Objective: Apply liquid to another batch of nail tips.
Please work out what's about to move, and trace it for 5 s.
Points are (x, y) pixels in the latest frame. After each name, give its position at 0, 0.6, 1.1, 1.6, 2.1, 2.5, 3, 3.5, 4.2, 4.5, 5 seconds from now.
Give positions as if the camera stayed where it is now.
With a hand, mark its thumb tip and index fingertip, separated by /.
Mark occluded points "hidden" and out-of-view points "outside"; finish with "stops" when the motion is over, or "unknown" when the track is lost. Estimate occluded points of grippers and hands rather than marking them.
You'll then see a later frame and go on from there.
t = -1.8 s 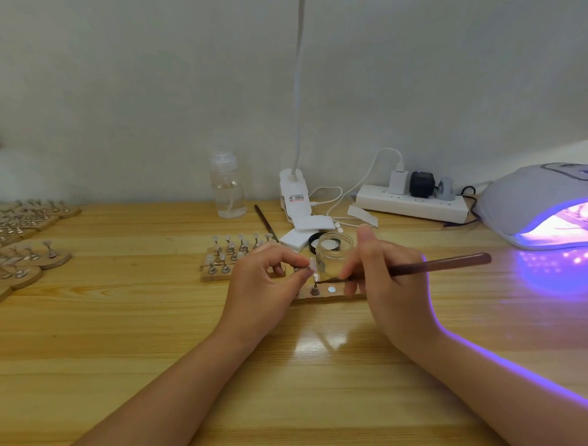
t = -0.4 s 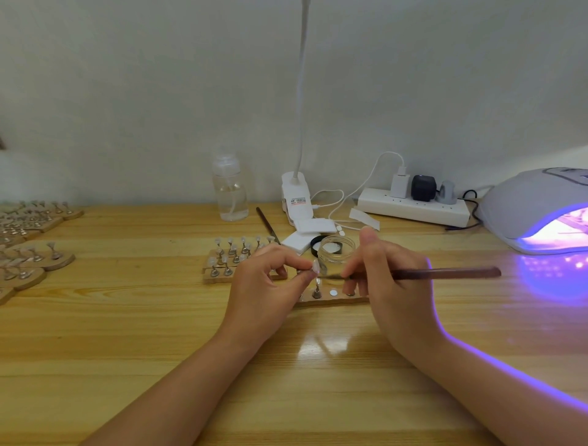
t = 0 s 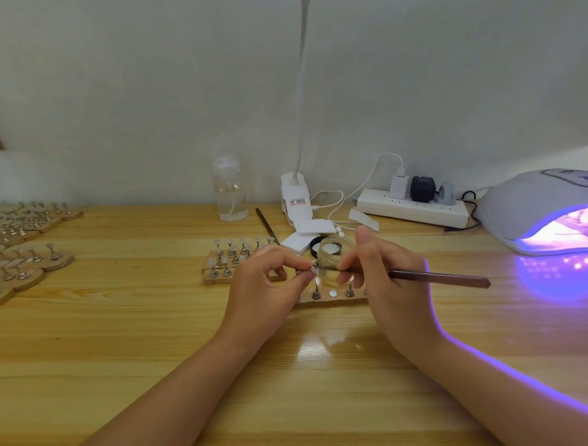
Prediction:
brown-handled nail brush: (402, 275) (408, 271) (401, 275) (401, 276) (412, 268) (367, 287) (373, 286) (376, 289) (374, 299) (384, 294) (380, 294)
nail tip on small metal stand: (312, 269) (314, 269) (313, 268) (312, 269) (315, 262) (318, 263) (326, 264) (335, 280) (336, 287) stops
left hand: (317, 273)/(320, 267) (318, 273)/(319, 268) (317, 273)/(320, 268) (314, 273)/(317, 269) (318, 268)/(324, 255) (324, 273)/(327, 261) (334, 278)/(329, 258) (333, 293)/(328, 257) (331, 300)/(328, 267) (325, 298)/(325, 267) (325, 298)/(325, 266)
right hand: (353, 229)/(338, 270) (359, 227)/(341, 271) (354, 230)/(337, 268) (360, 229)/(336, 267) (383, 213)/(359, 231) (310, 275)/(326, 245) (325, 264)/(335, 248) (332, 275)/(340, 263) (328, 288)/(338, 270) (338, 285)/(351, 267) (338, 281)/(348, 268)

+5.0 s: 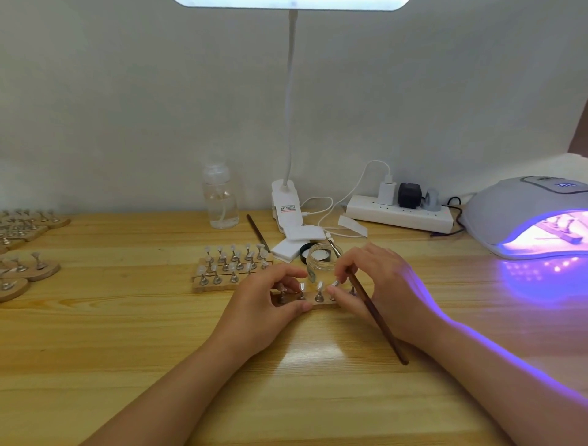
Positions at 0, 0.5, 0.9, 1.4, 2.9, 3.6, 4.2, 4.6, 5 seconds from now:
brown-handled nail brush: (367, 300) (369, 303) (368, 297) (357, 304) (345, 222) (395, 212) (395, 284) (390, 310) (384, 313)
nail tip on small metal stand: (334, 291) (341, 286) (333, 271) (314, 276) (300, 268) (304, 267) (303, 271) stops
left hand: (314, 304)/(314, 272) (313, 303)/(313, 273) (326, 285)/(330, 267) (316, 283)/(324, 270) (304, 276)/(311, 271) stops
right hand: (325, 288)/(336, 274) (333, 280)/(337, 272) (330, 267)/(336, 253) (311, 282)/(323, 263) (304, 219)/(332, 241) (362, 192)/(370, 226) (358, 248)/(341, 256) (357, 259)/(330, 281) (353, 261)/(327, 280)

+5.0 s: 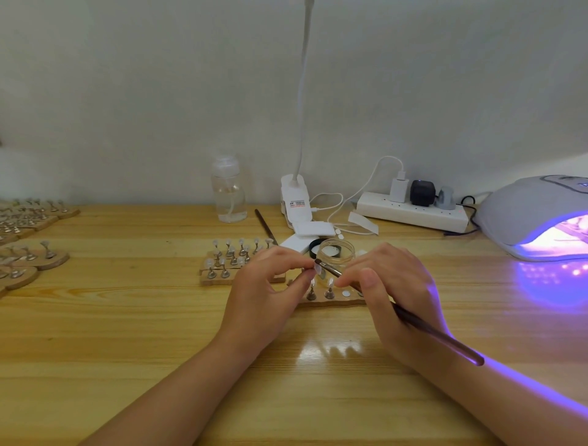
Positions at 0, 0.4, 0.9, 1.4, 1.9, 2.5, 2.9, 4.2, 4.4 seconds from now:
brown-handled nail brush: (400, 312) (398, 310) (401, 311) (395, 309) (401, 307) (416, 297) (402, 313) (392, 295) (394, 307)
right hand: (369, 256)/(340, 277) (369, 256)/(338, 278) (365, 261)/(339, 285) (369, 258)/(337, 277) (378, 254)/(340, 275) (383, 252)/(353, 270) (366, 262)/(340, 282) (360, 256)/(353, 238) (352, 264)/(338, 273)

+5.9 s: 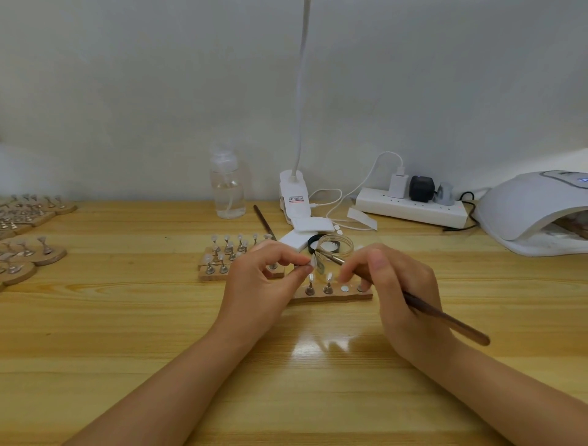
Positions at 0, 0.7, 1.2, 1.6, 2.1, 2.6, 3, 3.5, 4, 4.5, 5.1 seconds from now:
brown-handled nail brush: (402, 296) (408, 301) (397, 298) (406, 301) (397, 298) (395, 296) (404, 299) (395, 294) (372, 287) (382, 289) (388, 290)
nail tip on small metal stand: (311, 261) (312, 262) (311, 262) (312, 261) (309, 257) (309, 256) (307, 256) (308, 257) (320, 264) (335, 266) (347, 280)
left hand: (314, 268)/(316, 261) (312, 268)/(316, 261) (313, 269)/(317, 262) (313, 267)/(317, 260) (312, 263)/(319, 254) (309, 263)/(319, 252) (308, 263)/(317, 247) (309, 262)/(320, 246) (323, 273)/(331, 255) (341, 289)/(338, 250) (329, 294)/(326, 250)
right hand: (372, 250)/(341, 279) (369, 252)/(340, 288) (366, 252)/(335, 281) (368, 253)/(339, 288) (368, 252)/(335, 281) (369, 250)/(336, 277) (364, 255)/(337, 290) (362, 250)/(335, 277) (317, 277)/(327, 246) (332, 266)/(338, 249) (344, 277)/(348, 264)

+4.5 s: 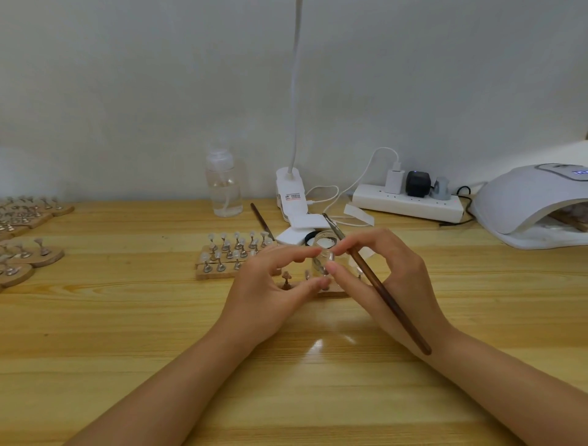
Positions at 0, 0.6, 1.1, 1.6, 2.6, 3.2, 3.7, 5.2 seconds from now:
brown-handled nail brush: (377, 284) (383, 285) (387, 280) (399, 273) (396, 288) (372, 296) (413, 258) (378, 192)
nail tip on small metal stand: (330, 262) (342, 276) (324, 281) stops
nail tip on small metal stand: (359, 275) (359, 275) (359, 275) (359, 275) (361, 276) (338, 264) (319, 254) (312, 249)
left hand: (336, 284)/(333, 246) (325, 290)/(322, 247) (322, 291)/(320, 250) (319, 291)/(321, 254) (320, 289)/(320, 253) (343, 282)/(344, 259) (318, 262)/(329, 251) (312, 264)/(321, 250)
right hand: (327, 262)/(333, 245) (340, 273)/(344, 259) (342, 272)/(350, 256) (357, 276)/(353, 254) (353, 278)/(352, 261) (329, 269)/(333, 254) (372, 227)/(356, 219) (342, 174)/(368, 199)

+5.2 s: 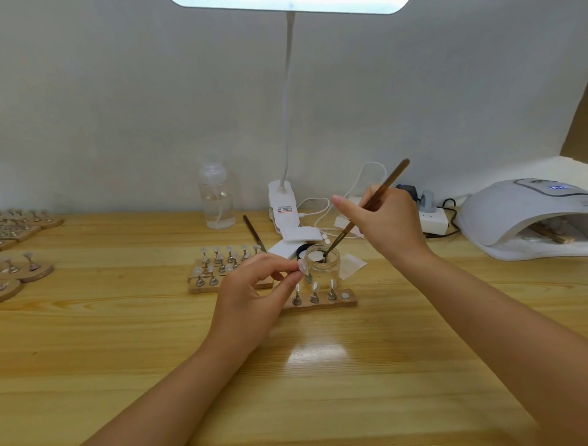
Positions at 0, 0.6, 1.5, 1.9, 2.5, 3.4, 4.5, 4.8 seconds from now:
brown-handled nail brush: (366, 209) (397, 213) (383, 299) (375, 302) (374, 302) (389, 307) (378, 301) (377, 298)
right hand: (331, 191)/(356, 215) (369, 192)/(380, 219) (362, 249)/(324, 263) (354, 255)/(320, 272) (355, 255)/(321, 273) (360, 257)/(328, 285) (352, 253)/(321, 276) (353, 254)/(323, 272)

